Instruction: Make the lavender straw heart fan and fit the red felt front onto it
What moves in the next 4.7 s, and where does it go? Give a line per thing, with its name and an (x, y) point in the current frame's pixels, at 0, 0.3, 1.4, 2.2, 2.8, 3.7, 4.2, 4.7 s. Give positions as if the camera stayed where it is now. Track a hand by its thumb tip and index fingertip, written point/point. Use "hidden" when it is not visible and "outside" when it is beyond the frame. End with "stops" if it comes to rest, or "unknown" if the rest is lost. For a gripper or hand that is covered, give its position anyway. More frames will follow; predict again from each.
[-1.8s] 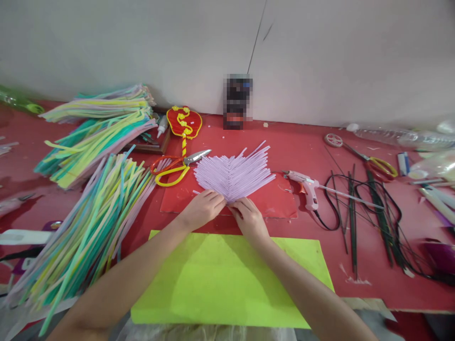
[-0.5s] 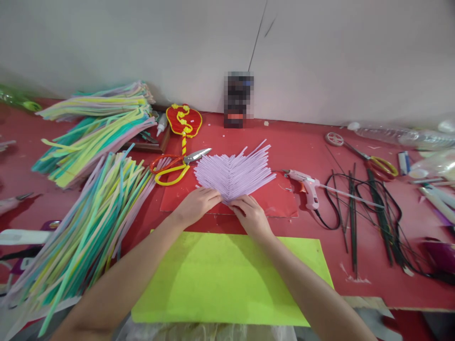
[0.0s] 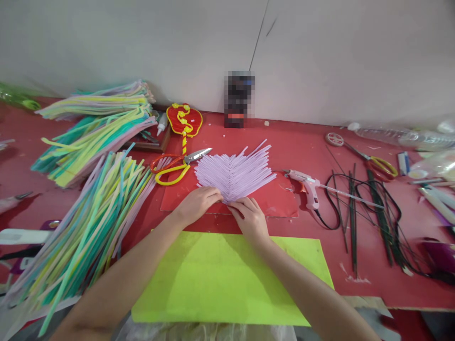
pink hot glue gun: (306, 184) (306, 184) (306, 184) (306, 184) (306, 184) (307, 181) (317, 178) (284, 172)
left hand: (218, 200)/(222, 201) (218, 200)/(222, 201) (221, 203)/(224, 204) (217, 201)/(221, 200) (213, 197)/(216, 197) (203, 188)/(207, 184) (198, 183)/(200, 181) (197, 183)/(200, 182)
right hand: (232, 206)/(227, 205) (232, 207)/(226, 205) (232, 205)/(227, 206) (231, 206)/(229, 206) (273, 189)/(271, 188) (310, 186)/(314, 191) (317, 188)/(323, 191) (284, 185)/(288, 181)

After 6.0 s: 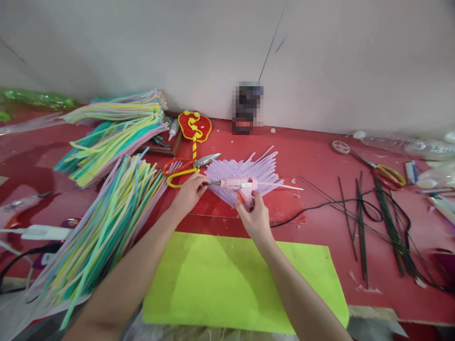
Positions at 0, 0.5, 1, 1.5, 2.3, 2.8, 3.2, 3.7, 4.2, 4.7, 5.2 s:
pink hot glue gun: (240, 187) (239, 186) (240, 187) (323, 179) (246, 185) (237, 188) (235, 187) (235, 187) (237, 188) (240, 191) (244, 195)
right hand: (237, 200)/(245, 196) (236, 201)/(244, 196) (236, 201)/(244, 196) (308, 190)/(321, 192) (242, 198)/(253, 192) (236, 202)/(244, 194) (237, 203)/(241, 195) (237, 203)/(240, 196) (238, 204)/(242, 196) (241, 206)/(246, 198) (244, 210)/(249, 202)

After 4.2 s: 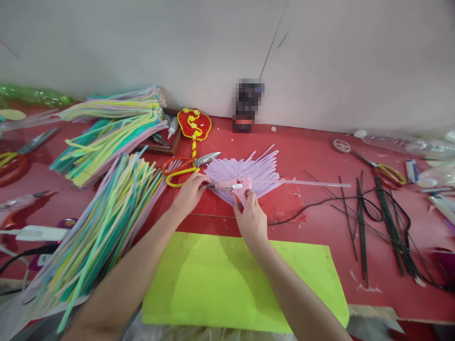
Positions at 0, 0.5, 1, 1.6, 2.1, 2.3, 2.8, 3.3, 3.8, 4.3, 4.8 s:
pink hot glue gun: (237, 188) (241, 190) (244, 194) (245, 195) (249, 198) (251, 199) (254, 204) (259, 207) (261, 209) (265, 211) (312, 208)
left hand: (205, 186)/(211, 184) (204, 185)/(210, 184) (205, 186)/(210, 185) (210, 190)/(211, 184) (210, 190)/(211, 185) (210, 190)/(210, 184) (210, 191)/(211, 185) (210, 191)/(211, 185) (217, 195)/(212, 185) stops
right hand: (239, 203)/(242, 196) (242, 206)/(247, 197) (245, 210)/(250, 201) (245, 210)/(250, 202) (248, 214)/(254, 207) (250, 215)/(256, 209) (253, 218)/(259, 212) (256, 221)/(263, 215) (258, 222)/(265, 217) (261, 225)/(268, 220) (296, 218)/(313, 218)

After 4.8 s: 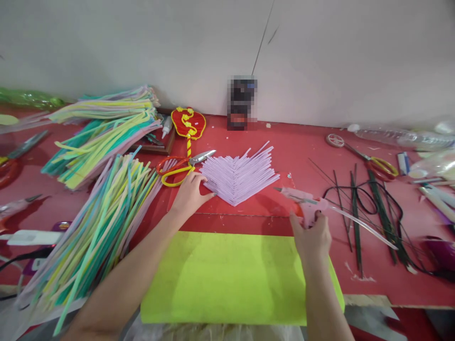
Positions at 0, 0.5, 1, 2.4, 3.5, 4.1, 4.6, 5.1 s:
pink hot glue gun: (307, 203) (311, 192) stops
left hand: (212, 193)/(207, 183) (211, 191)/(207, 182) (207, 189)/(207, 182) (201, 185)/(206, 183) stops
right hand: (291, 213)/(309, 212) (306, 196)/(322, 199) (233, 205)/(232, 201) (239, 194)/(238, 192) (229, 113)/(253, 104) (230, 113)/(253, 104) (230, 115)/(256, 106) (240, 197)/(235, 184)

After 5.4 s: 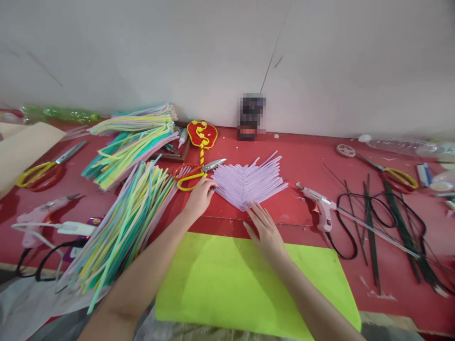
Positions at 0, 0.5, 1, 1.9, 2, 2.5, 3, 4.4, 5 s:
right hand: (247, 223)/(244, 206) (244, 227)/(241, 208) (244, 227)/(242, 208) (244, 227)/(241, 208) (244, 227)/(242, 208) (244, 226)/(242, 209) (246, 226)/(246, 207) (258, 216)/(250, 209) (258, 224)/(252, 209)

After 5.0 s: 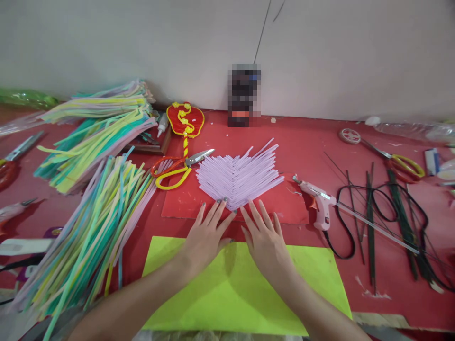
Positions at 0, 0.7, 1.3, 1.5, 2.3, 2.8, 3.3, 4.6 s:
left hand: (230, 237)/(234, 213) (231, 238)/(232, 212) (231, 238)/(232, 211) (231, 238)/(232, 212) (231, 239)/(231, 212) (230, 238)/(230, 211) (230, 233)/(227, 204) (228, 223)/(228, 201)
right hand: (248, 227)/(241, 209) (247, 228)/(241, 209) (246, 228)/(241, 209) (246, 228)/(242, 209) (246, 227)/(241, 209) (245, 228)/(241, 209) (246, 228)/(242, 209) (244, 217)/(243, 201)

